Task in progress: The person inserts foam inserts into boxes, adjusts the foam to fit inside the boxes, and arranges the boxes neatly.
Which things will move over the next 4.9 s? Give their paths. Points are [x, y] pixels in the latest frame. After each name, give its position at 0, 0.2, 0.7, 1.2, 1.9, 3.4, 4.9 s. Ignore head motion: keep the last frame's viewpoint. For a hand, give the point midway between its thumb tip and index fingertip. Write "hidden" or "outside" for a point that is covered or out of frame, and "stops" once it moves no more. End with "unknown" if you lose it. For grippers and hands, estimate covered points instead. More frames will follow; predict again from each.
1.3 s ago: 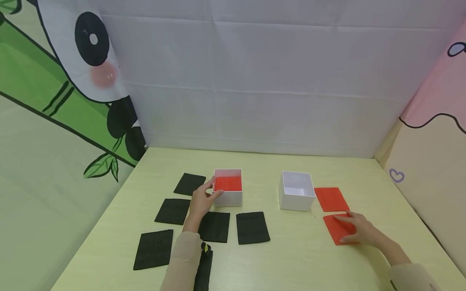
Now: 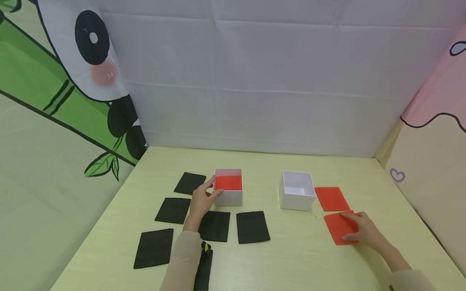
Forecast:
red foam square: [341, 228] [341, 228] [346, 229] [343, 230] [331, 228] [290, 213] [260, 186]
right hand: [334, 226] [336, 223] [342, 221] [339, 221] [329, 220] [291, 205] [263, 182]

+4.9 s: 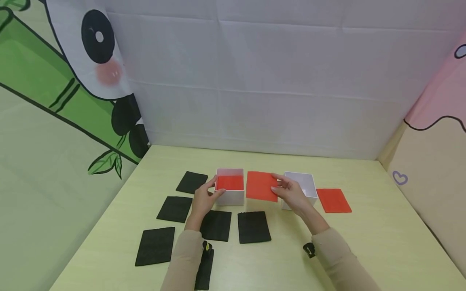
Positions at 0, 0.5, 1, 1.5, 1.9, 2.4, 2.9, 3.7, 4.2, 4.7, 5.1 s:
red foam square: [262, 186] [252, 181] [239, 177] [232, 176] [231, 177] [229, 178] [230, 180] stops
right hand: [264, 181] [255, 176] [242, 172] [235, 170] [234, 170] [232, 172] [231, 177] [223, 185] [222, 189] stops

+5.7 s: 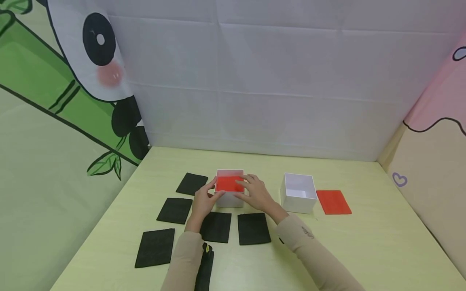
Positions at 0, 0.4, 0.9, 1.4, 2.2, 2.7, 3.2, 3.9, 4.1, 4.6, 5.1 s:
right hand: [228, 187] [232, 189] [236, 193] [238, 202] [253, 213] [264, 219] [279, 228] [309, 222] [314, 218] [317, 207] [317, 202]

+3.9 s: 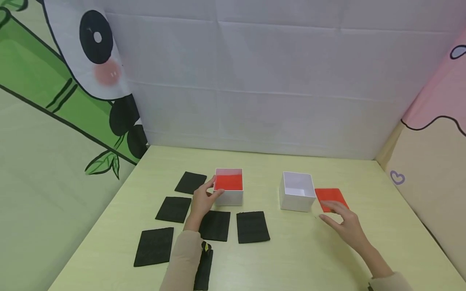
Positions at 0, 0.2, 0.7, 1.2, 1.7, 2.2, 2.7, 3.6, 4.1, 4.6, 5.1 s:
red foam square: [331, 199] [331, 199] [331, 199] [331, 199] [331, 199] [327, 203] [327, 202] [331, 202] [338, 204] [343, 208] [347, 212]
right hand: [314, 210] [318, 207] [321, 196] [320, 192] [319, 194] [316, 201] [318, 201] [329, 199] [337, 200] [342, 203] [345, 206]

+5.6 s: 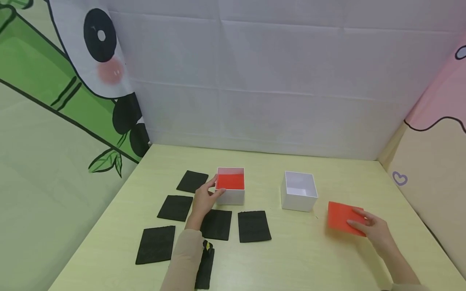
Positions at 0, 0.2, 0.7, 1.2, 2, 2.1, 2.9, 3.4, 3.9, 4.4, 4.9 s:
red foam square: [346, 219] [342, 221] [334, 226] [322, 227] [294, 217] [291, 216] [272, 200] [265, 195] [257, 186] [248, 180] [239, 176]
right hand: [341, 214] [335, 216] [328, 222] [316, 222] [290, 213] [287, 211] [270, 195] [266, 189] [258, 181] [250, 174] [241, 171]

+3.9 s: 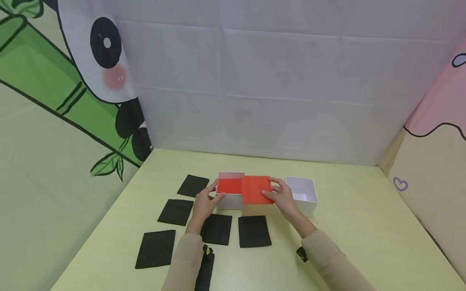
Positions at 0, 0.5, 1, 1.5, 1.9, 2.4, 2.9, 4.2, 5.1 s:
red foam square: [257, 190] [249, 184] [239, 180] [232, 180] [230, 181] [230, 182] [230, 182] [230, 184] [230, 186]
right hand: [258, 185] [250, 178] [241, 175] [234, 174] [232, 175] [230, 179] [226, 182] [224, 192] [225, 188]

